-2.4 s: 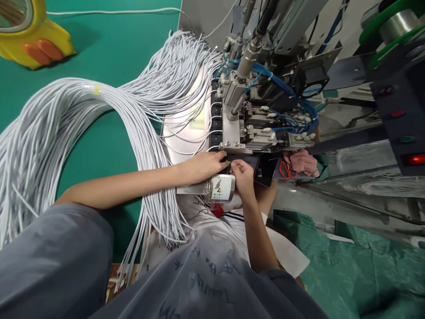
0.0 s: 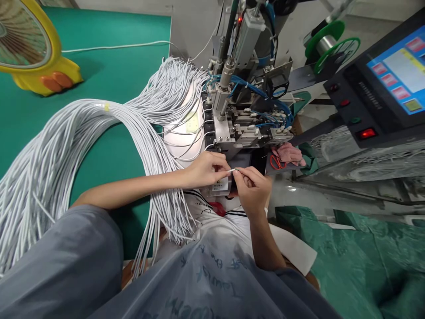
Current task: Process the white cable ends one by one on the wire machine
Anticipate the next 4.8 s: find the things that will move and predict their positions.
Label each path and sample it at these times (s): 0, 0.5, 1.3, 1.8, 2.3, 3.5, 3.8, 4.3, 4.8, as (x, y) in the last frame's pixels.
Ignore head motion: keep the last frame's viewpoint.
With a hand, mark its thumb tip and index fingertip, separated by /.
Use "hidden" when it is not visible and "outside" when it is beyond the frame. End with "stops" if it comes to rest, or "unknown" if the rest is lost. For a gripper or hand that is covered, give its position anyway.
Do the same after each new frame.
white cable: (229, 171) (228, 173) (228, 167) (229, 164) (223, 158) (224, 158) (220, 159) (210, 146) (208, 146)
white cable: hidden hidden hidden hidden hidden hidden hidden (185, 195) (213, 204)
left hand: (232, 172)/(231, 176) (232, 176)/(222, 177) (222, 165)/(219, 173) (227, 164)/(230, 168) (217, 159)/(218, 162) (215, 161)/(219, 161) (207, 159)/(205, 164) (200, 148)/(202, 152) (236, 197)/(236, 195)
right hand: (236, 171)/(232, 172) (230, 172)/(228, 177) (230, 170)/(227, 174) (233, 160)/(229, 162) (227, 157)/(227, 159) (225, 155)/(227, 159) (225, 153)/(228, 161) (189, 195)/(186, 197) unknown

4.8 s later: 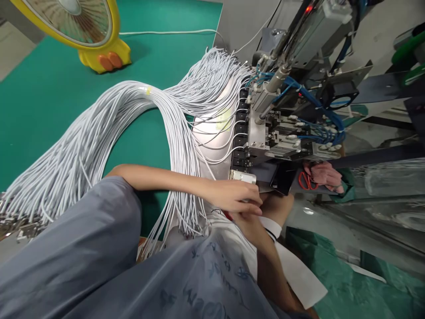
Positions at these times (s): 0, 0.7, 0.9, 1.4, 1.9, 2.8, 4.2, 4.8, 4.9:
white cable: (232, 211) (262, 196) (260, 193) (258, 186) (257, 178) (250, 166) (236, 149) stops
white cable: hidden hidden hidden hidden hidden hidden (210, 195) (267, 191) (267, 194)
left hand: (261, 212)/(260, 208) (264, 199)/(264, 203) (260, 192)/(260, 200) (253, 187)/(250, 191) (255, 178)/(249, 183) (242, 164)/(249, 163) (248, 178)/(248, 177) (264, 194)/(267, 196) (266, 195)/(266, 198)

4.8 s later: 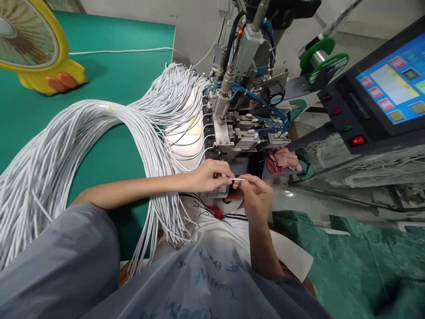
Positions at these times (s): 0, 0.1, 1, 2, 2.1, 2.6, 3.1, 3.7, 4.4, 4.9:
white cable: (235, 179) (235, 181) (230, 179) (224, 162) (224, 162) (223, 163) (221, 163) (220, 162) (215, 150) (207, 149)
white cable: hidden hidden hidden hidden hidden hidden hidden hidden (178, 199) (189, 206)
left hand: (232, 182)/(236, 184) (233, 183)/(236, 185) (226, 178)/(226, 183) (215, 162)/(219, 163) (214, 162)/(221, 162) (212, 163)/(219, 162) (205, 162)/(206, 166) (203, 163)/(204, 167) (210, 155)/(208, 159) (231, 195)/(225, 194)
right hand: (241, 181)/(238, 177) (237, 181)/(235, 179) (234, 177)/(232, 183) (227, 158)/(225, 162) (226, 158)/(225, 162) (225, 159)/(225, 163) (224, 156)/(225, 161) (230, 157)/(230, 165) (177, 200)/(176, 198) (185, 198)/(179, 197)

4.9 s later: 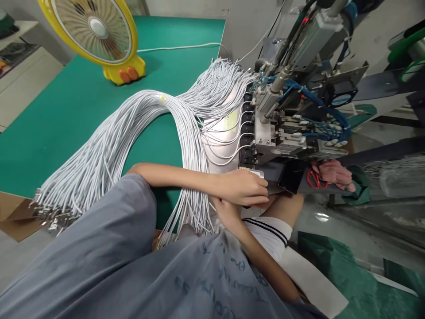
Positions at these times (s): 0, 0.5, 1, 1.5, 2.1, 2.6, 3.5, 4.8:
white cable: (218, 200) (275, 179) (274, 175) (268, 173) (272, 170) (272, 169) (262, 159) (261, 158)
left hand: (268, 200)/(258, 198) (272, 177)/(272, 180) (268, 176)/(267, 180) (266, 180)/(258, 177) (264, 170)/(262, 175) (271, 174)/(266, 176) (254, 162)/(249, 166) (247, 163)/(250, 163)
right hand: (215, 192)/(209, 189) (277, 181)/(273, 178) (272, 175)/(268, 175) (269, 175)/(265, 176) (273, 173)/(267, 178) (274, 168)/(267, 174) (266, 162)/(262, 165) (263, 158)/(262, 168)

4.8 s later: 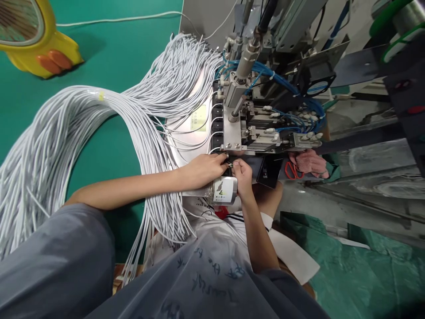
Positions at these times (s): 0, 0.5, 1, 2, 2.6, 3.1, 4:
white cable: (230, 164) (218, 158) (211, 157) (209, 153) stops
white cable: hidden hidden (177, 209) (240, 210) (236, 198) (234, 190) (231, 166)
left hand: (216, 168)/(221, 166) (205, 160)/(207, 162) (213, 159)/(212, 162) (239, 205)/(243, 205) (235, 193)/(235, 196) (230, 185)/(225, 188) (220, 166)/(218, 170)
right hand: (234, 160)/(235, 169) (243, 180)/(236, 185) (176, 206)/(180, 208) (242, 202)/(241, 198) (241, 193)/(235, 190) (239, 188)/(234, 190) (238, 164)/(234, 170)

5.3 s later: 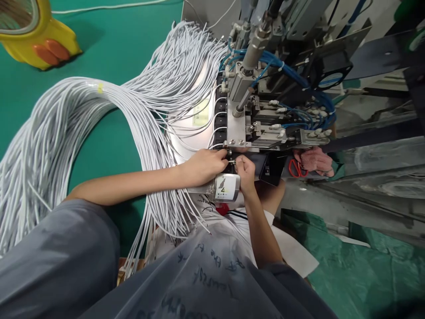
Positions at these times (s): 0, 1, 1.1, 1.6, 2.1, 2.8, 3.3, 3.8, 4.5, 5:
white cable: (232, 162) (216, 145) stops
white cable: hidden (217, 226) (231, 211) (243, 216) (239, 203) (236, 166) (235, 161) (234, 161) (219, 146) (211, 150)
left hand: (217, 163)/(220, 164) (240, 217)/(245, 205) (241, 216)/(248, 204) (242, 212)/(248, 214) (237, 198)/(236, 199) (226, 166)/(224, 169) (223, 165)/(232, 162) (223, 166)/(231, 162) (207, 154)/(211, 153) (241, 215)/(243, 204)
right hand: (237, 157)/(237, 167) (218, 211)/(216, 218) (234, 212)/(233, 212) (248, 207)/(245, 200) (244, 197)/(237, 199) (245, 167)/(239, 170) (237, 159)/(238, 168) (237, 158)/(237, 167) (231, 185)/(226, 189) (219, 209)/(216, 213)

